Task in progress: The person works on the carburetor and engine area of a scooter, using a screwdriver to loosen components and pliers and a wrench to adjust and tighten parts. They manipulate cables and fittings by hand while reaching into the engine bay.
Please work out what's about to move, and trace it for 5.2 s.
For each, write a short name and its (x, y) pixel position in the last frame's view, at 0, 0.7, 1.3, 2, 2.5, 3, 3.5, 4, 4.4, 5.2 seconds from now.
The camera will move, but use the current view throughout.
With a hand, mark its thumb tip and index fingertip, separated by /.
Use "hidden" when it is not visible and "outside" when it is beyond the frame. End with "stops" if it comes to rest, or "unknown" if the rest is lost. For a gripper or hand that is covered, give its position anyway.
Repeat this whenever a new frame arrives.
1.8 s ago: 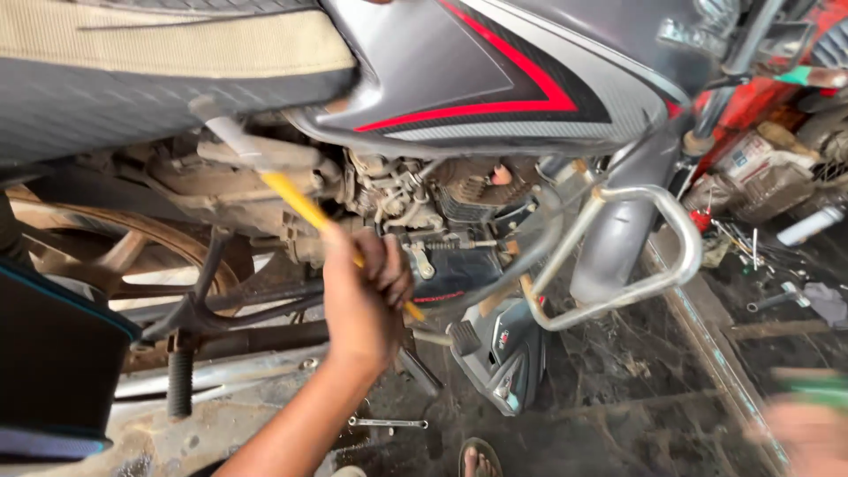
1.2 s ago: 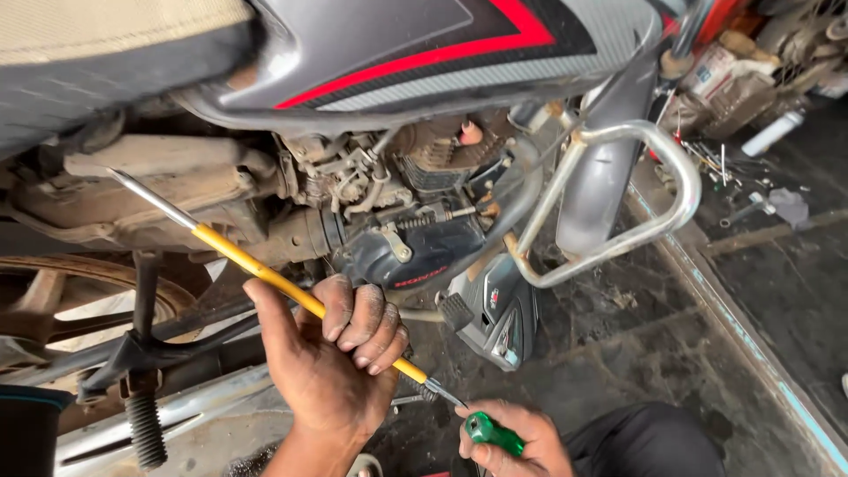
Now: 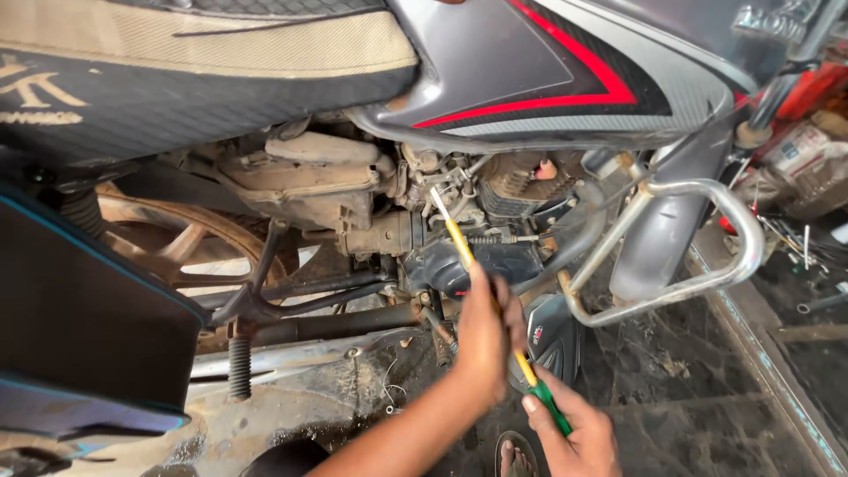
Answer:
long yellow screwdriver with green handle: (498, 311) (456, 301) (527, 329) (437, 296) (442, 297) (436, 308) (439, 322) (432, 290) (424, 299) (438, 307)
kick-start lever with ribbed rubber grip: (444, 334) (444, 334) (448, 275) (508, 237) stops
left hand: (468, 258)/(489, 291) (415, 197)/(415, 199) (551, 264)/(538, 223) (424, 198)/(404, 208) (421, 199)/(408, 211) (415, 224)/(434, 239) (408, 223)/(424, 267) (413, 217)/(427, 223) (416, 235)/(432, 238) (430, 245)/(433, 244)
right hand: (532, 405)/(539, 367) (490, 378)/(478, 358) (571, 474)/(567, 449) (455, 372)/(451, 348) (463, 368)/(456, 347) (467, 362)/(425, 363) (461, 394)/(436, 382) (445, 333)/(434, 346) (426, 335)/(415, 343) (430, 327)/(429, 337)

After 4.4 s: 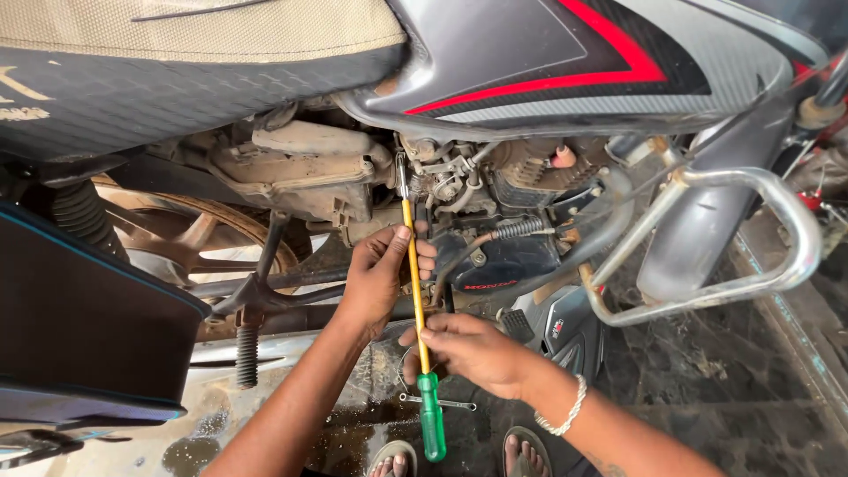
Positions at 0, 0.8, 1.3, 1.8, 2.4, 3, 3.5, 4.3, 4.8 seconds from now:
long yellow screwdriver with green handle: (417, 298) (434, 309) (441, 301) (443, 298) (424, 295) (436, 299) (437, 300) (430, 307) (427, 306)
left hand: (409, 229)/(428, 232) (424, 240)/(430, 238) (423, 236)/(439, 229) (415, 231)/(440, 233) (423, 236)/(419, 247) (417, 237)/(430, 234) (410, 240)/(407, 211) (412, 237)/(391, 194) (402, 226)/(390, 191)
right hand: (419, 337)/(408, 344) (422, 329)/(423, 339) (433, 328)/(426, 341) (434, 325)/(430, 331) (407, 331)/(421, 326) (428, 322)/(422, 330) (427, 326)/(426, 327) (433, 324)/(422, 333) (424, 333)/(423, 330)

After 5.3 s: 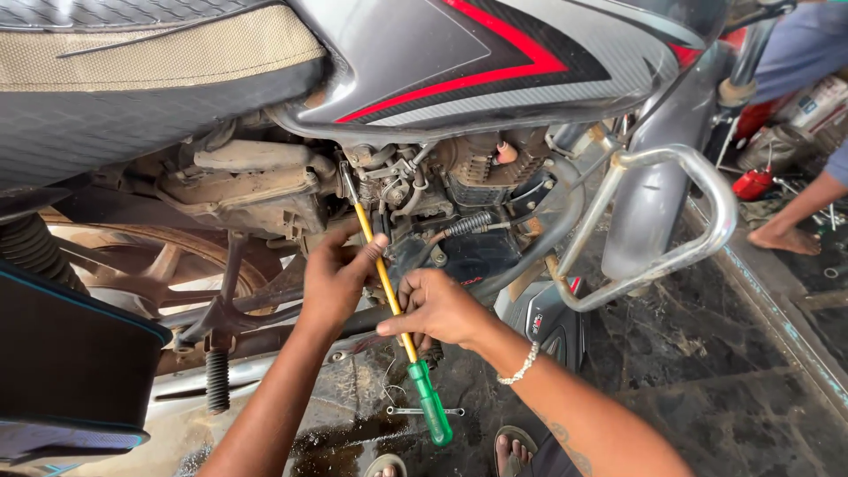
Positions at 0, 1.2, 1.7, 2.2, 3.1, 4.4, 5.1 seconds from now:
long yellow screwdriver with green handle: (391, 297) (389, 295) (400, 283) (400, 279) (435, 420) stops
left hand: (375, 238)/(372, 219) (364, 239)/(349, 211) (366, 234)/(344, 206) (378, 239)/(350, 206) (392, 198)/(382, 191) (403, 191)/(400, 174) (402, 183)/(389, 171)
right hand: (383, 325)/(392, 318) (385, 317)/(381, 331) (390, 322)/(396, 320) (383, 317)/(395, 314) (423, 311)/(438, 321) (414, 166)/(419, 172) (413, 162)/(418, 170)

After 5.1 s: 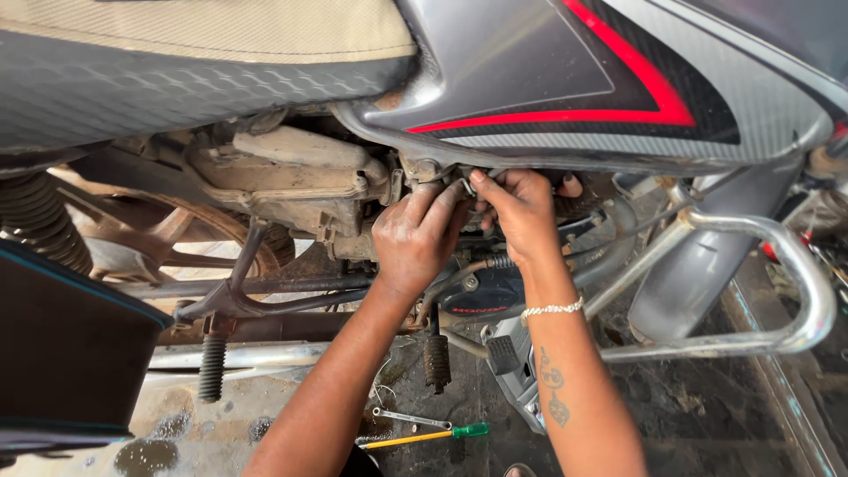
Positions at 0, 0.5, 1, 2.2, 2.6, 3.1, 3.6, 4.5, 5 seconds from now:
red-handled pliers: hidden hidden hidden hidden hidden outside outside outside (499, 314)
left hand: (462, 202)/(453, 186) (462, 210)/(456, 206) (451, 207)/(446, 201) (436, 210)/(427, 200) (437, 208)/(431, 196) (432, 216)/(427, 203) (449, 251)/(438, 203) (445, 253)/(447, 203) (440, 227)/(428, 213)
right hand: (474, 178)/(477, 188) (469, 183)/(468, 187) (464, 186)/(466, 194) (452, 208)/(447, 190) (454, 213)/(447, 184) (447, 228)/(444, 200) outside outside (504, 358)/(509, 334)

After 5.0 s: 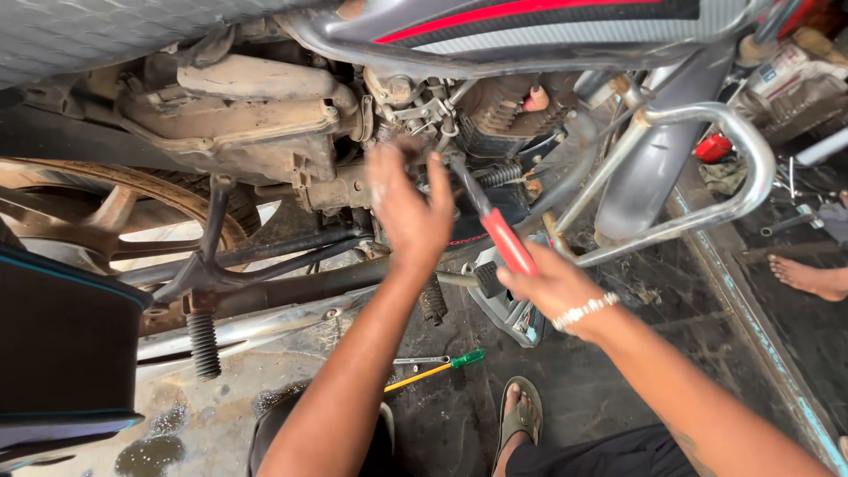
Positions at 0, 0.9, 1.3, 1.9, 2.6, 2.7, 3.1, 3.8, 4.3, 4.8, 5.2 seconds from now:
red-handled pliers: (498, 228) (475, 190) (507, 170) (503, 176) (474, 400) (470, 422) (473, 455) (458, 443) (460, 440) stops
left hand: (430, 157)/(416, 145) (465, 172)/(450, 167) (440, 153)/(429, 131) (429, 143)/(426, 133) (438, 142)/(431, 117) (438, 136)/(431, 120) (452, 137)/(436, 117) (453, 136)/(444, 121) stops
right hand: (502, 276)/(501, 257) (480, 237)/(493, 173) (519, 213)/(524, 199) (519, 223)/(522, 179) (474, 417)/(475, 410) (470, 440)/(471, 429) (494, 474)/(493, 467) (478, 458)/(475, 449) (478, 453)/(474, 444) stops

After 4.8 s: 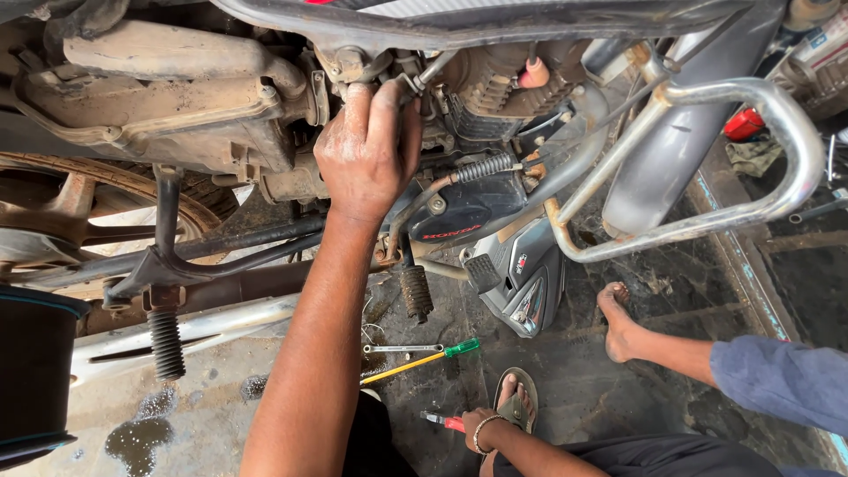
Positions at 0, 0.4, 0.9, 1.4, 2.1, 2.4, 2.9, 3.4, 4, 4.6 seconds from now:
left hand: (412, 98)/(396, 80) (414, 101)/(402, 85) (417, 101)/(406, 86) (395, 96)/(386, 74) (400, 92)/(388, 54) (377, 98)/(393, 53) (403, 90)/(386, 45) (357, 126)/(394, 152) (367, 108)/(383, 139) (399, 99)/(403, 134)
right hand: (474, 438)/(471, 428) (475, 437)/(472, 427) (475, 436)/(473, 428) (476, 435)/(473, 428) (476, 434)/(473, 429) (476, 434)/(474, 430) (472, 439)/(478, 432) (486, 102)/(459, 107) (440, 60)/(424, 59) (453, 45)/(438, 45)

